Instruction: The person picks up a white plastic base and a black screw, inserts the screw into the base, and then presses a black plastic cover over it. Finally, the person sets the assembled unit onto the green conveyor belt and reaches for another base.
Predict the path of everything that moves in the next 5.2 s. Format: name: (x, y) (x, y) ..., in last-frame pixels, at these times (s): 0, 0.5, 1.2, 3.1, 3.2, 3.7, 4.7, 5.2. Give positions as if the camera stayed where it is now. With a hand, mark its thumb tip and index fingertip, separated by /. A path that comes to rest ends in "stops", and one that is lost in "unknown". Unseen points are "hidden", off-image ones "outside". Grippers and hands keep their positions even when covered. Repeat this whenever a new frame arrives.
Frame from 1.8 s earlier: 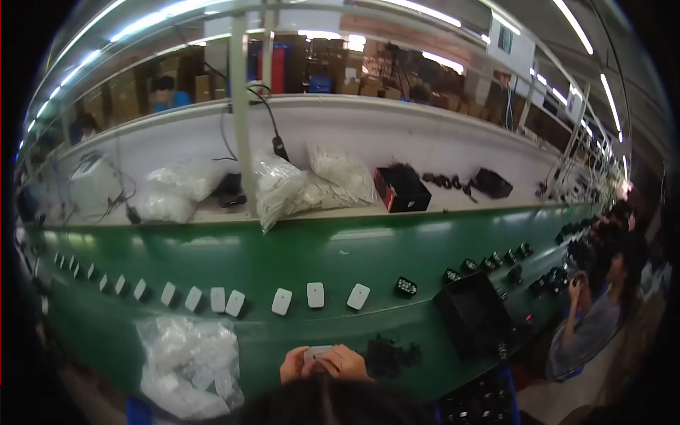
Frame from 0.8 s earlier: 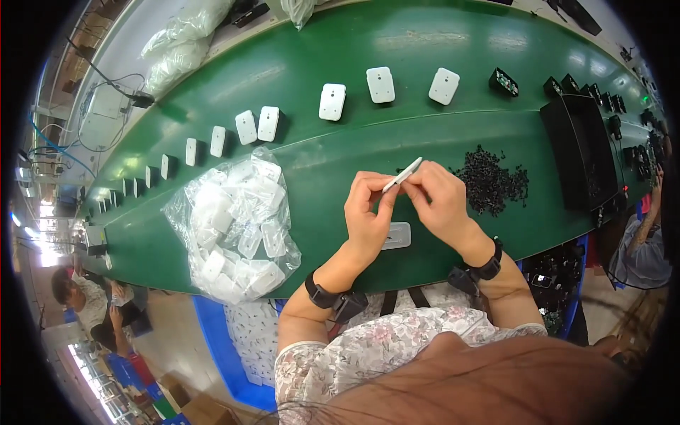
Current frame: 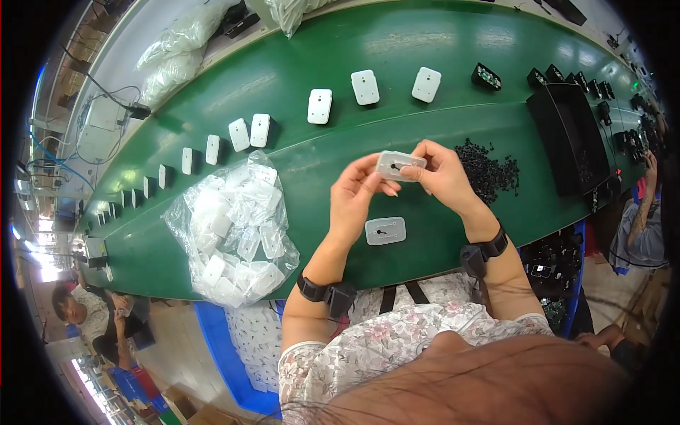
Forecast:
white plastic base: (399, 166) (360, 172) (371, 166) hidden hidden (406, 148) (446, 70) (480, 76)
black plastic cover: (486, 76) (464, 95) (431, 125) (369, 169) (373, 165) (405, 134) hidden hidden
small black screw: (395, 166) (358, 169) (372, 168) hidden hidden hidden hidden hidden
left hand: (378, 170)/(383, 160) (344, 155)/(345, 152) (361, 179)/(359, 146) (356, 187)/(364, 157) (361, 181)/(362, 151) (399, 150)/(396, 142) (450, 71)/(443, 84) (610, 159)/(622, 57)
right hand: (400, 172)/(408, 166) (473, 81)/(473, 63) (444, 134)/(440, 112) (385, 170)/(372, 153) (381, 161)/(370, 146) (417, 147)/(409, 120) unknown

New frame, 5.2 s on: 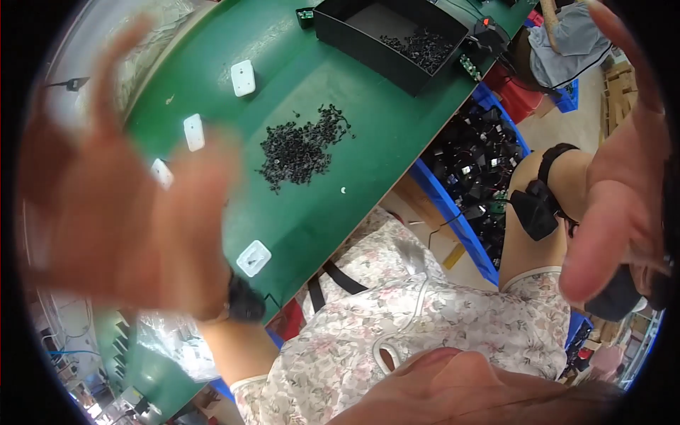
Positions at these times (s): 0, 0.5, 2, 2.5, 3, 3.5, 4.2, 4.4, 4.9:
white plastic base: (253, 258) (253, 258) (252, 244) (260, 237) (266, 234) hidden hidden hidden (272, 222)
black plastic cover: (471, 67) (451, 50) (476, 44) (330, 210) (305, 209) (270, 217) (277, 230) (279, 225) (262, 212)

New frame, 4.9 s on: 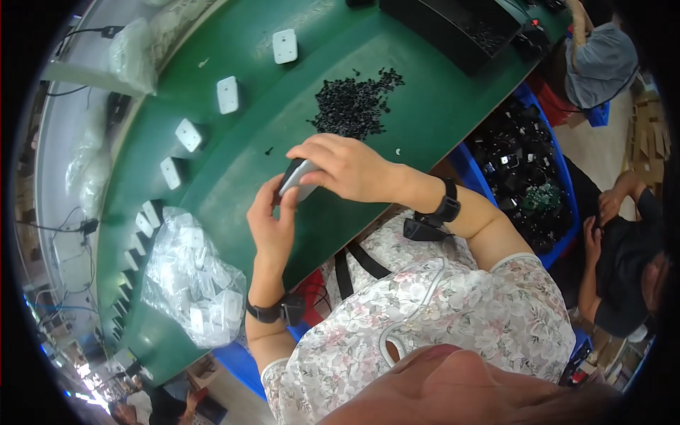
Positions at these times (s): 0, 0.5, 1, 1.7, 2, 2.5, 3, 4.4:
white plastic base: (301, 182) (313, 157) (308, 7) (303, 20) (303, 20) (310, 13) (317, 18) (268, 55)
black plastic cover: (290, 174) (306, 142) (314, 16) (306, 31) (306, 31) (313, 23) hidden hidden
left hand: (293, 187)/(286, 175) (299, 164)/(294, 152) (283, 150)/(281, 142) (282, 149)/(281, 142) (288, 145)/(283, 140) (296, 151)/(292, 145) (301, 152)/(299, 149) (224, 271)/(207, 273)
right hand: (304, 181)/(293, 153) (323, 146)/(309, 122) (312, 0)/(329, 3) (344, 42)/(353, 26) (353, 102)/(350, 81) (325, 20)/outside (340, 1)/(311, 10) (351, 106)/(352, 102)

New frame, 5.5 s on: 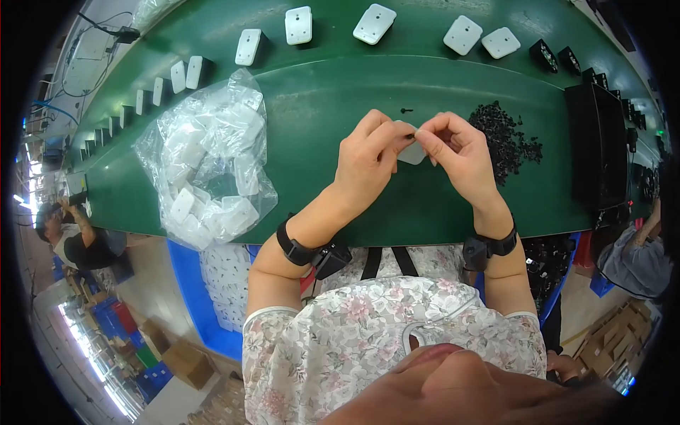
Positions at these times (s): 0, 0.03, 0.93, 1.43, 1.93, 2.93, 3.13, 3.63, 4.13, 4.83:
white plastic base: (411, 147) (412, 147) (412, 129) (414, 127) (420, 139) (372, 149) (365, 147) (344, 157) (362, 151) (386, 142)
black plastic cover: (543, 55) (543, 55) (543, 55) (543, 55) (543, 55) (486, 73) (424, 149) (363, 156) (350, 159) (378, 129)
small black screw: (410, 136) (411, 138) (410, 137) (409, 138) (393, 141) (366, 145) (365, 144) hidden hidden hidden
left hand: (400, 136)/(410, 125) (401, 138)/(411, 129) (403, 143)/(405, 135) (404, 141)/(407, 140) (406, 145)/(408, 145) (375, 158)/(358, 118) (359, 161)/(350, 124) (335, 162)/(350, 131) (337, 175)/(358, 148) (377, 143)/(372, 131)
right hand: (418, 135)/(420, 136) (419, 138)/(422, 139) (423, 143)/(430, 138) (417, 143)/(424, 141) (420, 146)/(429, 137) (482, 77)/(490, 56) (430, 151)/(434, 120) (391, 160)/(380, 136) (384, 165)/(368, 143) (400, 140)/(391, 109)

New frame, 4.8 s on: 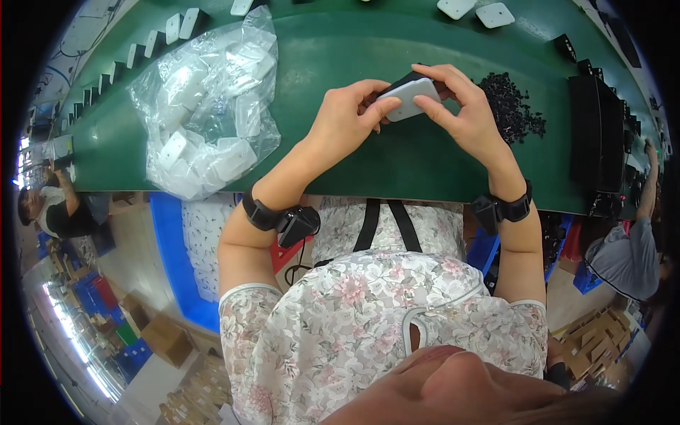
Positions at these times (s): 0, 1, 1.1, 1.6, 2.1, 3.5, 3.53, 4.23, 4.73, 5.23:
white plastic base: (408, 100) outside outside outside stops
white plastic base: hidden hidden hidden hidden hidden (416, 85) (417, 86) (422, 96) stops
left hand: (396, 102)/(389, 90) outside/(365, 5) outside/(359, 5) (329, 84)/(316, 77) (256, 121)/(239, 113) (406, 90)/(420, 83) (407, 92)/(419, 85) (410, 104)/(416, 77) (420, 107)/(417, 96) (414, 100)/(415, 94)
right hand: (421, 102)/(415, 69) (487, 113)/(493, 102) (475, 116)/(482, 106) (487, 104)/(490, 103) (470, 102)/(464, 94) (429, 91)/(432, 68) (428, 93)/(432, 71) (437, 106)/(444, 102) (433, 107)/(441, 109) (428, 104)/(440, 89)

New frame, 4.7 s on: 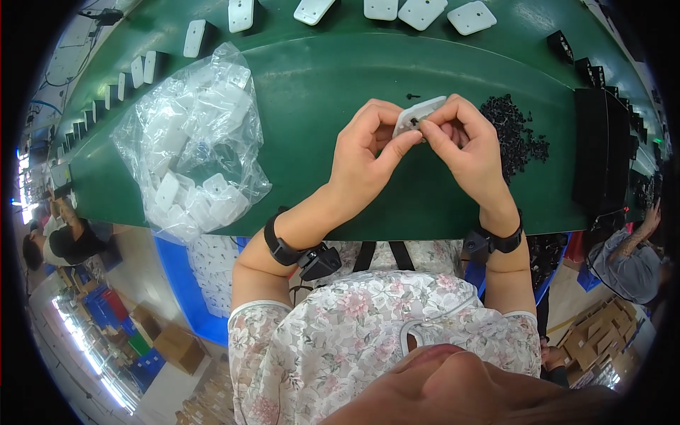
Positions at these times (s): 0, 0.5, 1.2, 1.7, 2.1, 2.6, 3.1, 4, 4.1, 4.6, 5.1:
white plastic base: (419, 115) (416, 118) (339, 109) (326, 110) (357, 101) (375, 106) (359, 125) (408, 107) (413, 105) (440, 97) (469, 22)
black plastic cover: hidden hidden hidden (589, 195) (420, 193) (397, 109) (381, 117) (389, 114) (389, 98) (438, 80) hidden
small black screw: (414, 121) (413, 123) (336, 105) (348, 101) (358, 98) hidden hidden hidden hidden hidden hidden
left hand: (410, 130)/(407, 119) (404, 124)/(405, 117) (319, 91)/(320, 88) (339, 121)/(311, 91) (341, 129)/(331, 96) (366, 128)/(364, 95) (343, 130)/(360, 95) (368, 133)/(371, 97) (368, 114)/(366, 84) (432, 101)/(425, 87) (469, 21)/(465, 32)
right hand: (424, 128)/(432, 129) (419, 127)/(430, 110) (524, 142)/(534, 135) (575, 196)/(594, 198) (430, 207)/(432, 183) (424, 122)/(412, 95) (405, 124)/(392, 100) (402, 111)/(384, 89) (398, 98)/(382, 78) (448, 98)/(451, 66) (516, 119)/(524, 108)

